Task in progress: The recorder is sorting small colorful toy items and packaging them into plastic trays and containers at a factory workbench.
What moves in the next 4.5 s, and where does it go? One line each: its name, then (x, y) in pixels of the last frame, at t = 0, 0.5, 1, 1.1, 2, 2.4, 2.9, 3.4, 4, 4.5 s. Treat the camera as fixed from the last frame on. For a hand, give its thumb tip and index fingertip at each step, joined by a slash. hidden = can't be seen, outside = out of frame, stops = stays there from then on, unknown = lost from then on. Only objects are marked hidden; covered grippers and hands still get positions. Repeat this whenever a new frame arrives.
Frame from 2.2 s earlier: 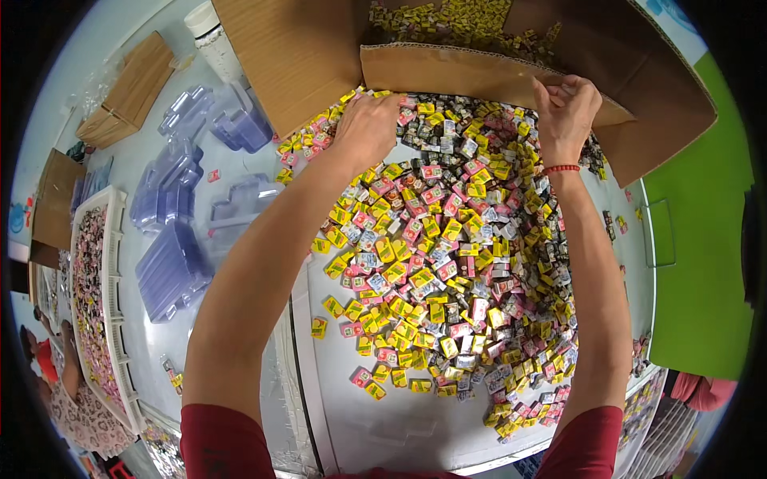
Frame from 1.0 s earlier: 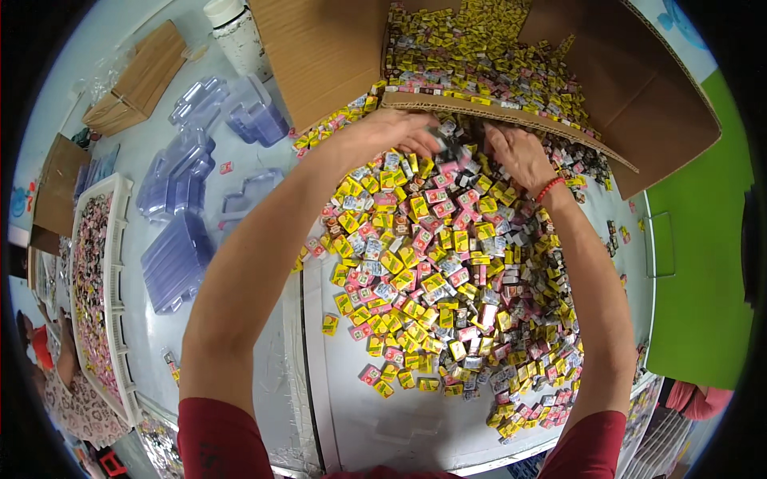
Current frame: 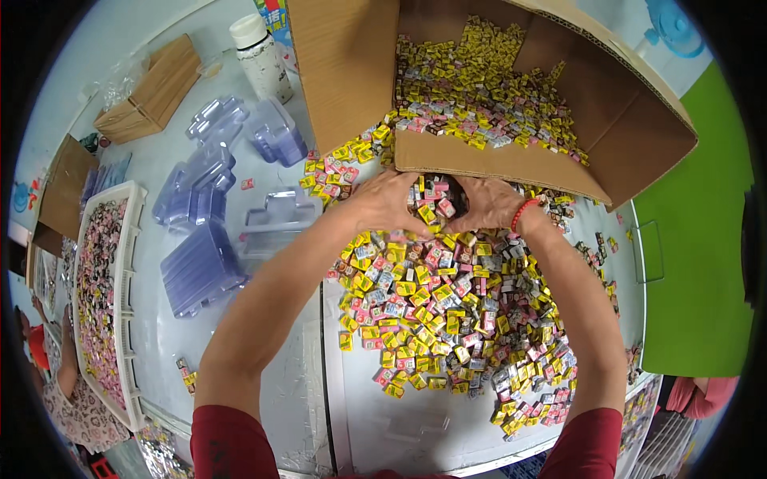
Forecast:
handful of small colorful toy packets: (435, 201) (452, 238) (433, 306) (433, 295) (438, 287) (438, 287) hidden hidden hidden hidden
small dark toy packet: hidden hidden hidden hidden hidden hidden (407, 287) (396, 420) (399, 441) (381, 423)
small pink toy packet: hidden hidden hidden hidden hidden hidden hidden (450, 387) (440, 424) (407, 412)
small pink toy packet: hidden hidden hidden hidden hidden hidden hidden (436, 400) (426, 441) hidden
left hand: (424, 234)/(416, 171) (448, 265)/(454, 232) (402, 332)/(402, 284) (408, 321)/(407, 271) (410, 306)/(413, 298) (399, 311)/(404, 301) (397, 305)/(397, 290) (399, 431)/(396, 421) (400, 451)/(399, 445) (384, 432)/(378, 427)
right hand: (448, 230)/(445, 165) (463, 269)/(460, 230) (460, 331)/(469, 295) (460, 317)/(471, 282) (459, 304)/(458, 289) (474, 308)/(478, 300) (427, 278)/(428, 272) (441, 397)/(450, 385) (432, 432)/(436, 426) (403, 420)/(410, 409)

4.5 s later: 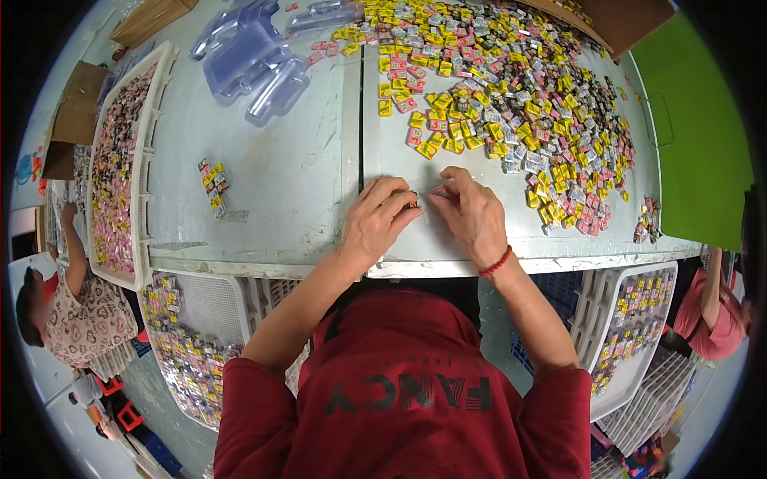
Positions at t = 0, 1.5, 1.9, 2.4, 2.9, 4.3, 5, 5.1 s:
small pink toy packet: (440, 190) (417, 193) stops
small pink toy packet: hidden hidden (428, 189) (438, 205) hidden (421, 193) stops
small yellow toy packet: hidden hidden (462, 185) (457, 197) (443, 193) (451, 195) stops
small dark toy packet: hidden hidden hidden hidden hidden (460, 140) (456, 202) (459, 199)
left hand: (416, 212)/(410, 201) (409, 144)/(415, 133) (433, 189)/(429, 184) (434, 207)/(433, 195) (426, 205)/(433, 194) (411, 170)/(409, 158) (439, 205)/(440, 195) (439, 207)/(442, 197)
right hand: (437, 195)/(444, 179) (437, 144)/(436, 138) (463, 192)/(465, 176) (457, 202)/(460, 191) (445, 208)/(445, 196) (461, 144)/(465, 127) (464, 210)/(464, 196) (465, 208)/(464, 196)

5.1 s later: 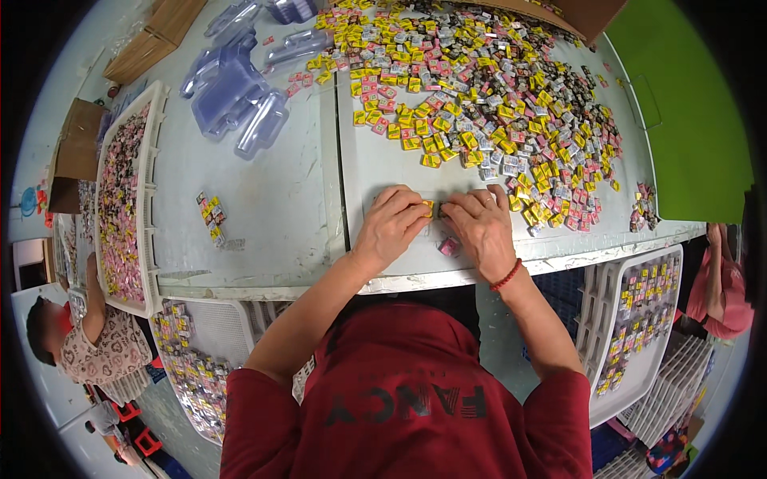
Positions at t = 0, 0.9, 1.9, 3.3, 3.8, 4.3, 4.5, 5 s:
small pink toy packet: (448, 247) (448, 247) (448, 247) hidden hidden (394, 234) (395, 229) (398, 224)
small gray toy packet: hidden hidden hidden hidden (507, 173) (477, 193) (419, 235) (415, 225)
left hand: (424, 222)/(425, 212) (432, 251)/(435, 202) (432, 224)/(434, 201) (438, 272)/(454, 253) (424, 278)/(438, 263) (397, 242)/(396, 230) stops
right hand: (449, 220)/(446, 209) (520, 185)/(526, 177) (455, 219)/(455, 206) (504, 215)/(508, 198) (505, 180)/(515, 171) (478, 201)/(480, 188) (426, 242)/(424, 226) (424, 234)/(421, 223)

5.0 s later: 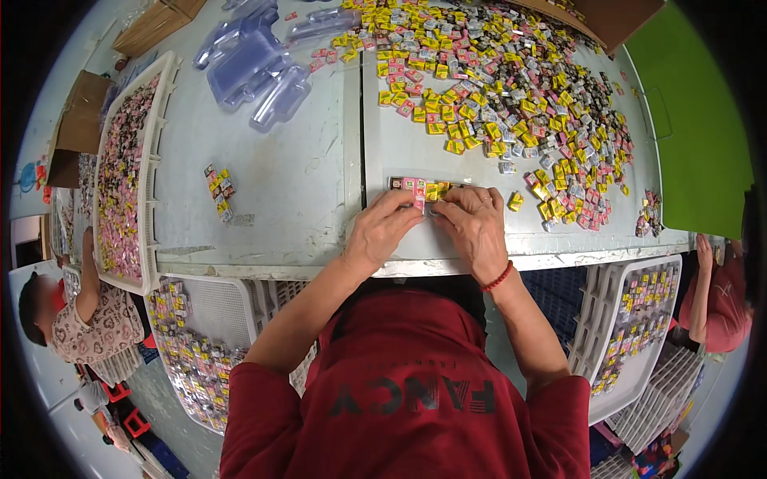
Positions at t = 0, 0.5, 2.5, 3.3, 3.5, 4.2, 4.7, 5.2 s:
small yellow toy packet: (515, 201) (515, 201) (505, 209) (439, 212) stops
left hand: (418, 221)/(417, 211) (415, 217)/(415, 208) (428, 232)/(434, 211) (428, 231)/(430, 203) (427, 231)/(430, 202) (402, 198)/(407, 184) (399, 195)/(407, 183) (397, 222)/(406, 189)
right hand: (442, 219)/(440, 208) (443, 230)/(441, 218) (504, 214)/(509, 202) (442, 223)/(441, 210) (439, 230)/(439, 213) (446, 226)/(442, 211) stops

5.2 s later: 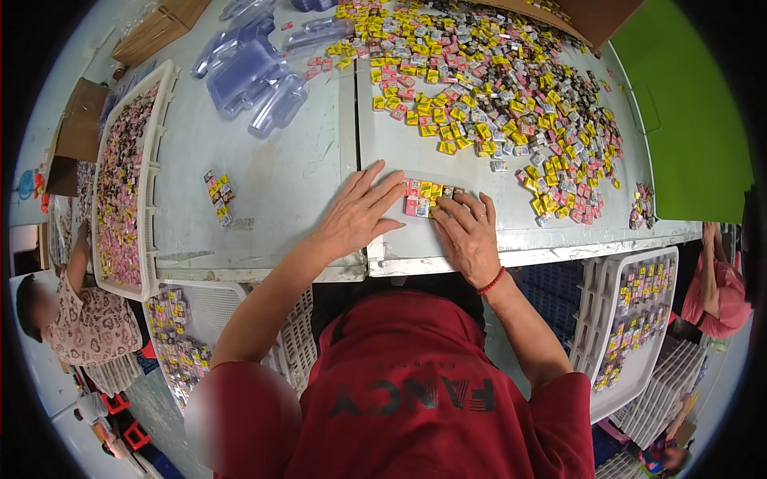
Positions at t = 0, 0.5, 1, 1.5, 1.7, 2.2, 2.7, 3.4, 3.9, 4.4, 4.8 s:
clear T-shaped plastic tray: (424, 196) (424, 196) (424, 196) (424, 196) (424, 196) (424, 196) (424, 196) (421, 197) (398, 201) (223, 189) (224, 194)
small dark toy packet: hidden (399, 186) (399, 186) (399, 186) (399, 186) (399, 186) (399, 186) (385, 215) (378, 230) (227, 216) (230, 218)
small pink toy packet: hidden hidden hidden hidden hidden hidden (400, 187) (396, 203) (394, 213) (233, 204) (233, 207)
small pink toy packet: (411, 206) (411, 206) (411, 206) (411, 206) (411, 206) (411, 206) (411, 206) (411, 211) (410, 214) (235, 193) (236, 195)
small pink toy packet: (413, 188) (413, 188) (413, 188) (413, 188) (413, 188) (413, 188) (413, 188) (398, 199) (389, 207) (223, 198) (225, 202)
small yellow toy packet: (436, 190) (436, 190) (436, 190) (436, 190) (436, 190) (436, 190) (436, 190) (430, 191) (397, 188) (213, 184) (215, 190)
small yellow toy packet: (425, 189) (425, 189) (425, 189) (425, 189) (425, 189) (425, 189) (425, 189) (404, 194) (390, 198) (215, 193) (218, 197)
small dark toy packet: (459, 192) (459, 192) (459, 192) (459, 192) (459, 192) (459, 192) (459, 192) (454, 195) (407, 170) (202, 171) (205, 178)
small gray toy packet: (447, 192) (447, 192) (447, 192) (447, 192) (447, 192) (447, 192) (447, 192) (443, 193) (404, 179) (208, 178) (211, 183)
small gray toy packet: (423, 208) (423, 208) (423, 208) (423, 208) (423, 208) (423, 208) (423, 208) (418, 208) (413, 206) (230, 184) (231, 188)
small yellow toy packet: (433, 208) (433, 208) (433, 208) (433, 208) (433, 208) (433, 208) (433, 208) (430, 209) (420, 195) (230, 173) (230, 178)
left hand: (392, 224)/(400, 191) (405, 219)/(406, 202) (408, 218)/(407, 195) (408, 220)/(406, 199) (409, 221)/(407, 201) (408, 220)/(410, 191) (385, 218)/(375, 181) (419, 208)/(418, 174) (398, 183)/(392, 180) (213, 183)/(219, 186) (212, 188)/(218, 192)
right hand: (440, 225)/(435, 210) (439, 226)/(434, 211) (440, 227)/(435, 211) (441, 226)/(435, 211) (439, 226)/(435, 212) (435, 225)/(433, 208) (460, 212)/(459, 193) (470, 211)/(477, 182) (469, 191)/(472, 166) stops

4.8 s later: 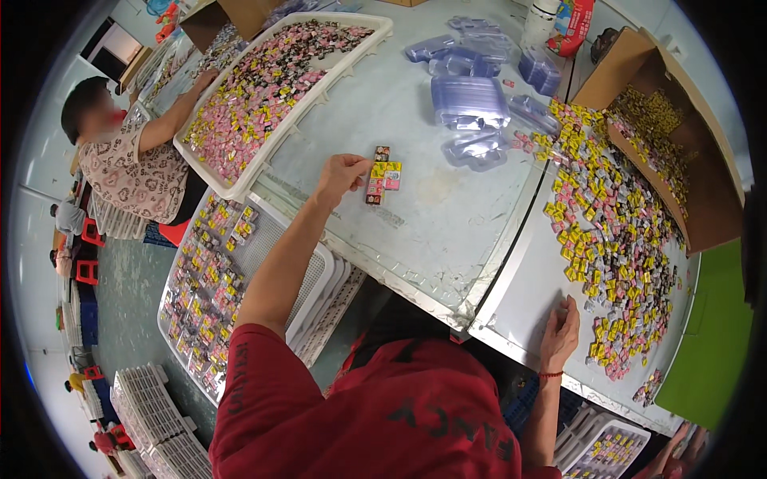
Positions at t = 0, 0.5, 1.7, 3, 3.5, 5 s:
clear T-shaped plastic tray: hidden hidden (479, 148) (464, 135) (537, 309) (534, 311)
left hand: (371, 160)/(371, 166) (386, 155)/(384, 138) (437, 171)/(434, 158) (471, 120)/(463, 120) (528, 335)/(542, 325) (581, 317)/(585, 314)
right hand: (556, 315)/(570, 298) (551, 302)/(558, 285) (437, 242)/(446, 238) (524, 330)/(533, 321) (566, 328)/(590, 312) (582, 345)/(590, 337)

